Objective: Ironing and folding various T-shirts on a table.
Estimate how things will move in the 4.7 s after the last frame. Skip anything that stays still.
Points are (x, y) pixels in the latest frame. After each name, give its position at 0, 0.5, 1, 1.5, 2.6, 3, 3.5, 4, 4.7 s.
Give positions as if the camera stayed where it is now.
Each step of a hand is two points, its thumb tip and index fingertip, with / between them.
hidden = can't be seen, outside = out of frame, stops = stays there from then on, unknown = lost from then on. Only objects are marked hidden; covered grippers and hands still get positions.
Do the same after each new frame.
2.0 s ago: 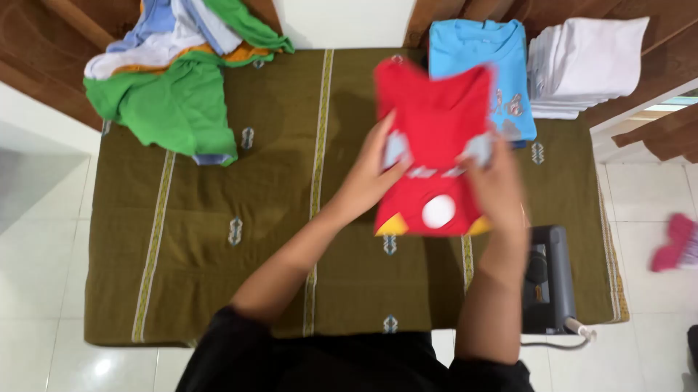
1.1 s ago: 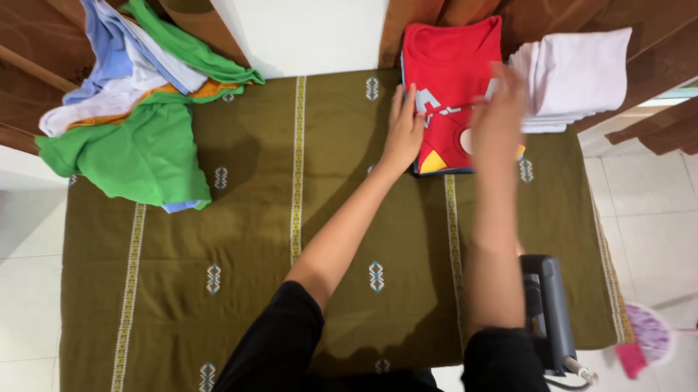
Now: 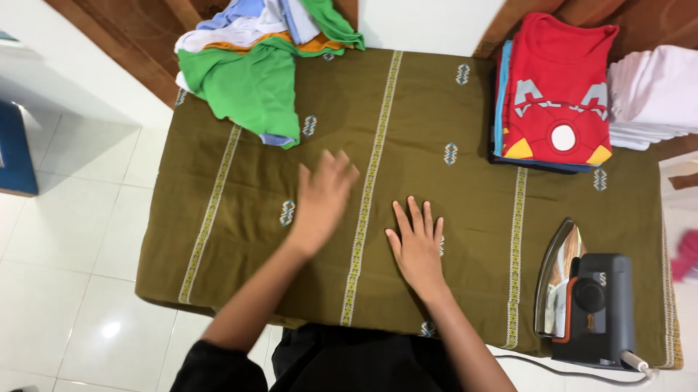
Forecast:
green Borobudur T-shirt: (246, 87) (260, 99) (293, 129) (314, 102) (519, 210) (484, 210) (455, 189) (445, 180) (610, 131)
heap of colorful unfolded T-shirts: (262, 24) (262, 24) (262, 24) (283, 43) (320, 92) (302, 72) (269, 56) (278, 95) (278, 95)
left hand: (341, 192)/(351, 169) (314, 138)/(318, 134) (334, 160)/(328, 136) (279, 87)/(246, 64) (347, 150)/(330, 98) (299, 107)/(297, 79) (248, 103)/(248, 85) (443, 197)/(455, 168) (360, 27)/outside
right hand: (387, 231)/(397, 204) (377, 221)/(390, 192) (360, 145)/(351, 134) (398, 136)/(395, 123) (656, 269)/(652, 268) (668, 278)/(651, 281) (557, 233)/(555, 213) (461, 224)/(485, 198) unknown

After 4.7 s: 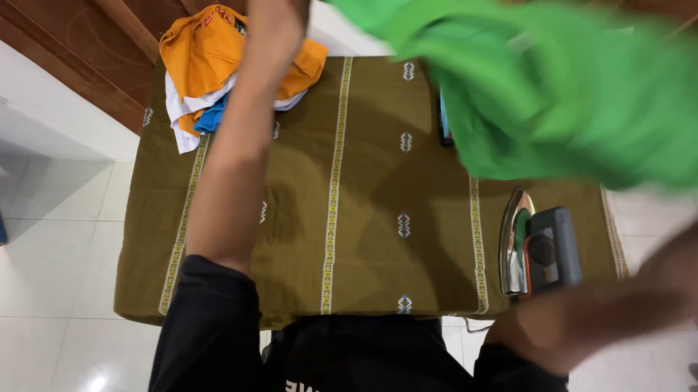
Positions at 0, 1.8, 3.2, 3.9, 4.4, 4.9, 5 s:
green Borobudur T-shirt: (534, 87) (377, 183) (385, 214) (374, 207) stops
left hand: (310, 20)/outside (179, 218)/(199, 205) (281, 103)/(279, 96) (245, 221)/(236, 217) (243, 274)/(242, 276) (273, 294)/(264, 257) (267, 286)/(267, 260)

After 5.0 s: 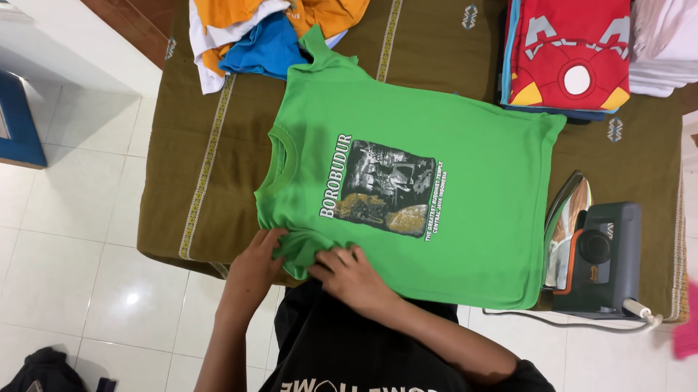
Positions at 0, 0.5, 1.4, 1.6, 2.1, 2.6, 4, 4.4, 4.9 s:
gray clothes iron: (591, 253) (591, 253) (591, 253) (591, 253) (591, 253) (591, 253) (461, 201) (541, 205) (421, 234)
left hand: (284, 263)/(284, 235) (296, 230)/(308, 213) (272, 225)/(268, 205) (293, 136)/(284, 121) (311, 86)/(310, 85) (322, 140)/(317, 112) (411, 139)/(426, 116) (359, 107)/(366, 78) (378, 200)/(388, 170)
right hand: (324, 287)/(313, 270) (327, 259)/(320, 244) (491, 225)/(508, 206) (538, 157)/(554, 148) (573, 114)/(578, 113) (580, 221)/(623, 196) (457, 187)/(476, 167) (554, 183)/(562, 180) (417, 223)/(410, 223)

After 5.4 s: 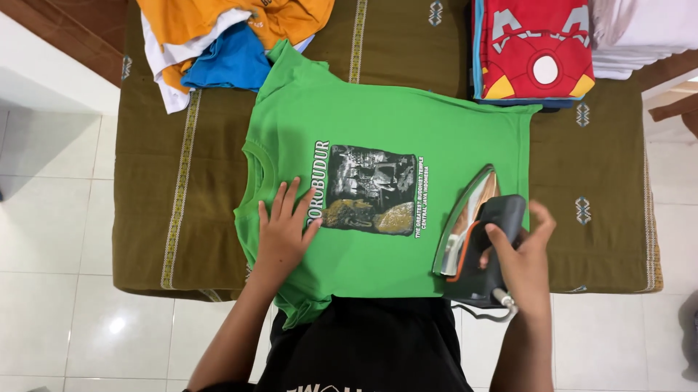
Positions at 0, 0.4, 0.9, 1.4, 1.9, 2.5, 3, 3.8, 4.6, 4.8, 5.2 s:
gray clothes iron: (480, 244) (436, 203) (296, 161) (288, 169) (406, 165) (447, 189) (455, 244) (285, 258) (489, 245) (467, 236) (337, 257)
left hand: (317, 219)/(311, 189) (266, 75)/(264, 62) (270, 54)/(268, 48) (251, 96)/(263, 85) (298, 136)/(263, 101) (312, 149)/(304, 117) (261, 230)/(234, 223) (242, 222)/(244, 213) (300, 216)/(283, 188) (295, 213)/(270, 187) (306, 197)/(324, 174)
right hand: (491, 227)/(524, 205) (439, 182)/(454, 144) (281, 143)/(285, 101) (273, 151)/(272, 108) (403, 139)/(416, 104) (455, 167)/(474, 131) (462, 229)/(478, 192) (266, 256)/(267, 209) (504, 227)/(527, 200) (475, 220)/(497, 186) (320, 254)/(331, 209)

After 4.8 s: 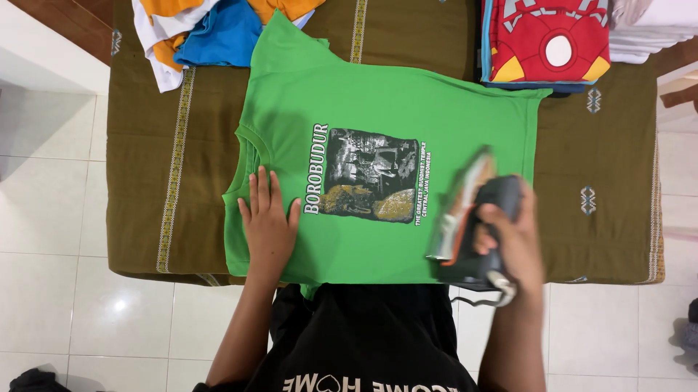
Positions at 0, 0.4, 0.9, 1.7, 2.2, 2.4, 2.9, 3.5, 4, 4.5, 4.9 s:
gray clothes iron: (477, 226) (342, 245) (473, 226) (337, 152) (311, 171) (309, 197) (397, 157) (467, 187) (357, 249) (507, 242) (461, 214)
left hand: (298, 199)/(273, 173) (310, 183)/(329, 159) (354, 195)/(353, 164) (297, 181)/(297, 158) (256, 150)/(260, 132) (263, 138)/(280, 123) (331, 150)/(332, 121) (333, 148)/(331, 119) (347, 186)/(350, 155) (368, 206)/(371, 174) (354, 221)/(354, 189)
right hand: (484, 211)/(509, 176) (324, 242)/(336, 196) (477, 207)/(502, 174) (318, 129)/(331, 87) (286, 154)/(297, 115) (286, 185)/(293, 140) (390, 137)/(409, 97) (467, 164)/(490, 128) (339, 238)/(347, 192) (521, 221)/(551, 196) (466, 197)/(486, 159)

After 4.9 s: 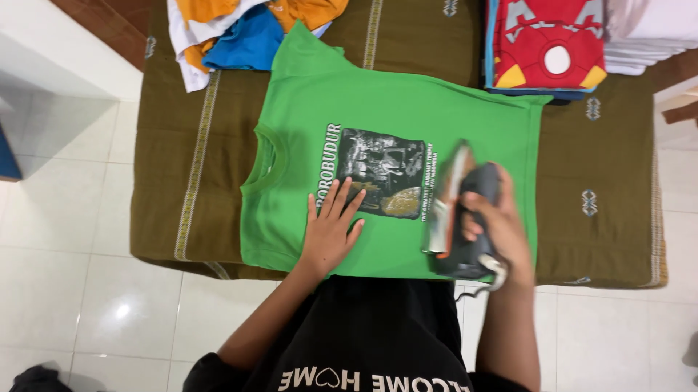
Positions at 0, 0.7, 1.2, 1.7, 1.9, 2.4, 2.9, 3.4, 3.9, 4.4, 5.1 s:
gray clothes iron: (464, 216) (300, 243) (302, 247) (439, 223) (447, 202) (330, 156) (302, 154) (302, 151) (422, 153) (412, 183) (432, 241)
left hand: (360, 220)/(361, 190) (247, 199)/(238, 175) (241, 188)/(256, 167) (326, 215)/(323, 184) (317, 206)/(307, 176) (279, 100)/(265, 77) (265, 79)/(260, 75) (263, 94)/(272, 79) (330, 123)/(326, 96) (315, 118)/(299, 92) (365, 188)/(366, 158)
right hand: (468, 198)/(488, 163) (283, 254)/(270, 214) (280, 263)/(269, 217) (436, 209)/(454, 177) (455, 177)/(476, 151) (308, 139)/(315, 102) (278, 131)/(279, 93) (277, 131)/(281, 94) (417, 131)/(432, 98) (405, 168)/(417, 133) (428, 226)/(449, 192)

